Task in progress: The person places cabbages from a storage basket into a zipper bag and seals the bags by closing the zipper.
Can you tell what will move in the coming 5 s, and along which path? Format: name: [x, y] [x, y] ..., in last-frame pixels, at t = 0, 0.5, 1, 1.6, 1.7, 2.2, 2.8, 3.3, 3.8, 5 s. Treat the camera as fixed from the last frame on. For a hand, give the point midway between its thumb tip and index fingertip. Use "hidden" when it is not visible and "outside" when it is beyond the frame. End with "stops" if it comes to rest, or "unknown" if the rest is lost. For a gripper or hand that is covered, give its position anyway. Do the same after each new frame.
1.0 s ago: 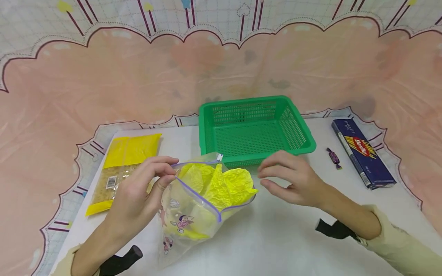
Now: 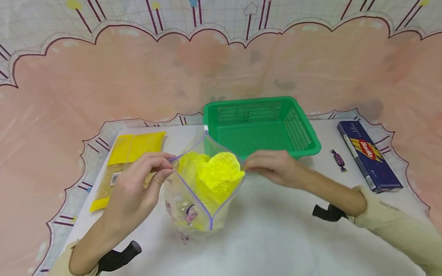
clear printed zipper bag: [202, 188] [213, 184] [217, 184] [217, 185] [217, 186] [218, 185] [217, 187] [217, 189] [218, 189] [213, 189]
yellow napa cabbage: [217, 178] [213, 182] [215, 184] [215, 186] [215, 187] [216, 187] [216, 191] stops
yellow napa cabbage: [191, 180] [218, 162] [221, 162] [219, 161] [220, 162] [219, 160] [215, 164] [210, 164] [210, 164] [199, 174]
left hand: [168, 171] [161, 171] [165, 171] [164, 172] [164, 173] [166, 175] [173, 178] [174, 182] [175, 182] [170, 152]
right hand: [242, 172] [239, 145] [244, 141] [258, 140] [258, 139] [255, 135] [250, 141] [247, 146] [248, 152] [244, 142]

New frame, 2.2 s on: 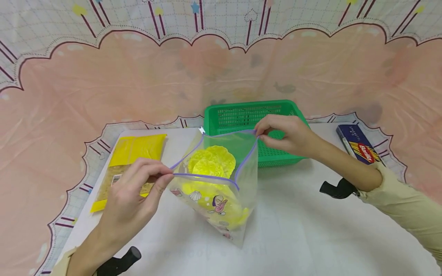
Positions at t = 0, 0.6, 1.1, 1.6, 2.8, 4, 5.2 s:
clear printed zipper bag: [218, 186] [218, 189] [218, 190] [218, 190] [214, 191] [206, 183] [206, 186]
yellow napa cabbage: [220, 162] [215, 165] [211, 166] [210, 165] [200, 175] [187, 185] [189, 186]
left hand: [168, 176] [174, 179] [175, 182] [176, 183] [171, 153] [178, 147] [181, 151]
right hand: [255, 137] [249, 143] [247, 148] [248, 154] [244, 144] [271, 183] [268, 175]

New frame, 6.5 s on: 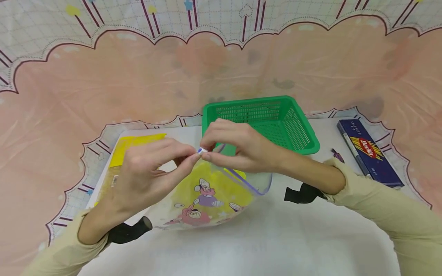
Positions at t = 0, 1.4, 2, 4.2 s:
clear printed zipper bag: [206, 193] [214, 202] [209, 201] [177, 196]
yellow napa cabbage: [227, 189] [227, 198] [227, 195] [203, 193]
yellow napa cabbage: [191, 192] [197, 204] [193, 200] [169, 197]
left hand: [193, 161] [190, 184] [192, 183] [102, 183]
right hand: [198, 158] [201, 183] [202, 178] [246, 178]

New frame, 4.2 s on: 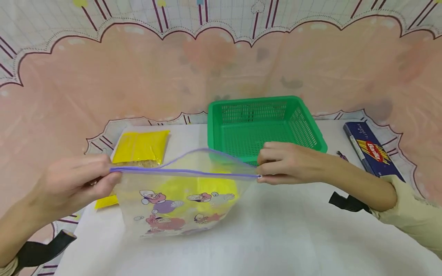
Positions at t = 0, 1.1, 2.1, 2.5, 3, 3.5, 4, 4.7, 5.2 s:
clear printed zipper bag: [186, 198] [203, 203] [224, 230] [227, 226] [226, 214] [230, 231] [229, 228] stops
yellow napa cabbage: [213, 195] [237, 203] [260, 234] [256, 226] [248, 213] [250, 231] [248, 231] [249, 229] [248, 226]
yellow napa cabbage: [178, 199] [199, 208] [217, 236] [218, 228] [216, 216] [219, 235] [218, 235] stops
left hand: [109, 183] [121, 193] [144, 204] [165, 197] [182, 190] [183, 194] [182, 184] stops
right hand: [256, 180] [274, 170] [295, 184] [279, 182] [265, 173] [262, 177] [260, 174] stops

